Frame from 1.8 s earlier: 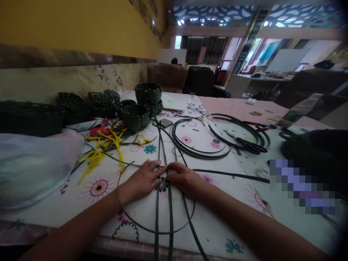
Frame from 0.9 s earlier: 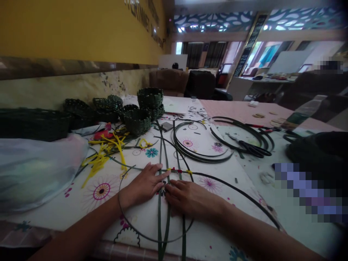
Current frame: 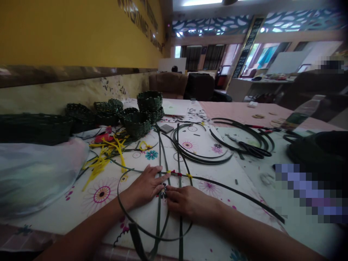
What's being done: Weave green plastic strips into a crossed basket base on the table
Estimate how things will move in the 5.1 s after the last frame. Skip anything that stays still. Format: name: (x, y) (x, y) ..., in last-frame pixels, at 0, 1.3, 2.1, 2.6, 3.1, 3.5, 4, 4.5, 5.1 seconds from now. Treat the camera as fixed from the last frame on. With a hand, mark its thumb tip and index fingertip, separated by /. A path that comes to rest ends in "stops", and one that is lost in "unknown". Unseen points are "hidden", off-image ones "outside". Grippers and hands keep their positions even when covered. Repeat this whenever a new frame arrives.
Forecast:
left hand: (162, 185)/(170, 175) (162, 184)/(171, 176) (169, 173)/(170, 174) (167, 172)/(167, 174) (168, 171)/(168, 174) (167, 172)/(168, 174) (168, 171)/(170, 172) (177, 178)/(184, 176) (180, 175)/(182, 176)
right hand: (172, 207)/(171, 209) (172, 199)/(168, 198) (171, 200)/(169, 199) (170, 200)/(171, 202) (169, 203)/(172, 205) (170, 203)/(172, 205) (177, 192)/(177, 193) (186, 192)/(182, 192) (188, 200)/(185, 201)

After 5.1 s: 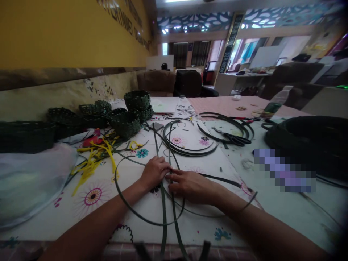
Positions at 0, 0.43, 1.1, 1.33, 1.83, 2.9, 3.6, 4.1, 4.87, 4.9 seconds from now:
left hand: (169, 169)/(172, 170) (170, 169)/(172, 169) (170, 169)/(173, 167) (170, 168)/(173, 167) (171, 169)/(174, 166) (171, 168)/(176, 167) (179, 173)/(183, 171) (178, 172)/(183, 170) (176, 172)/(181, 169) (174, 171)/(180, 169)
right hand: (177, 191)/(174, 192) (174, 202)/(174, 194) (174, 196)/(177, 198) (170, 201)/(173, 201) (170, 200)/(174, 202) (188, 188)/(186, 193) (182, 195)/(183, 199) (181, 197)/(184, 201) (182, 179)/(179, 174) (181, 180)/(179, 176)

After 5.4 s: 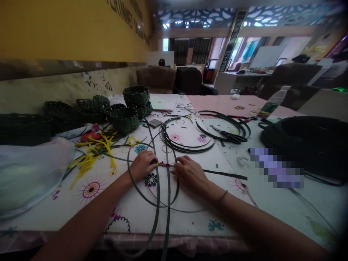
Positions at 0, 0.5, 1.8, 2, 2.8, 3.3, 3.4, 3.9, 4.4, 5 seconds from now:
right hand: (172, 171)/(175, 171) (159, 171)/(157, 172) (156, 185)/(156, 184) (157, 184)/(157, 185) (159, 182)/(156, 181) (157, 182)/(156, 183) (156, 183)/(156, 184) (156, 184)/(157, 186) (156, 186)/(157, 189) (156, 187)/(156, 189)

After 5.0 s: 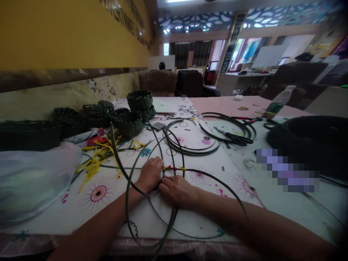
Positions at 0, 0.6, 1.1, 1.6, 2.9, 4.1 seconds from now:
crossed green strip basket base: (173, 169) (173, 167) (174, 168) (174, 169) (174, 169) (164, 165)
left hand: (160, 168)/(162, 169) (164, 167)/(165, 168) (163, 167)/(164, 169) (164, 167)/(164, 168) (162, 169)/(163, 169) (151, 171)/(155, 160)
right hand: (162, 191)/(162, 192) (165, 183)/(162, 181) (164, 183)/(163, 184) (164, 183)/(163, 184) (163, 188)/(165, 191) (168, 178)/(167, 177)

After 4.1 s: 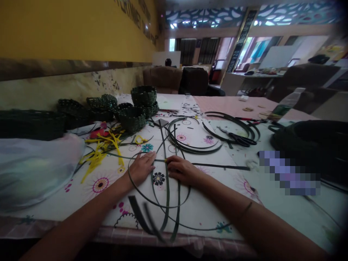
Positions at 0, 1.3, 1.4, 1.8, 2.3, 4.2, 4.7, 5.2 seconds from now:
yellow twist tie: hidden hidden hidden hidden hidden hidden (91, 163) (101, 120)
left hand: (153, 166)/(158, 156) (157, 169)/(160, 159) stops
right hand: (170, 174)/(169, 173) (179, 152)/(173, 153) (175, 157)/(169, 157) (168, 168)/(162, 169) (150, 148)/(149, 148) (109, 136)/(109, 135) (96, 161)/(94, 162) (101, 125)/(104, 126)

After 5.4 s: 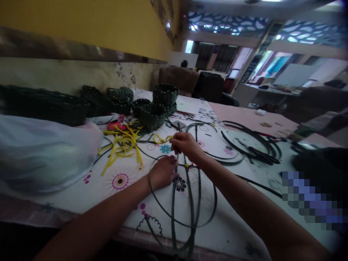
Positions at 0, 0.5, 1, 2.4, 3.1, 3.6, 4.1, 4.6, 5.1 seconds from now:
yellow twist tie: (170, 139) (185, 157) (183, 160) (179, 162) (180, 164) hidden hidden hidden hidden
left hand: (179, 176)/(180, 166) (178, 174)/(178, 163) (179, 174)/(177, 166) (181, 174)/(178, 169) (182, 174)/(175, 172) (181, 174)/(176, 169) (178, 172)/(179, 172) (180, 165)/(178, 168) (179, 166)/(178, 169)
right hand: (168, 140)/(171, 143) (185, 160)/(187, 164) (187, 164)/(187, 168) (182, 164)/(184, 169) (185, 170)/(185, 171) (183, 170)/(185, 175) (184, 169)/(185, 173) (184, 168)/(185, 171) (184, 166)/(184, 168)

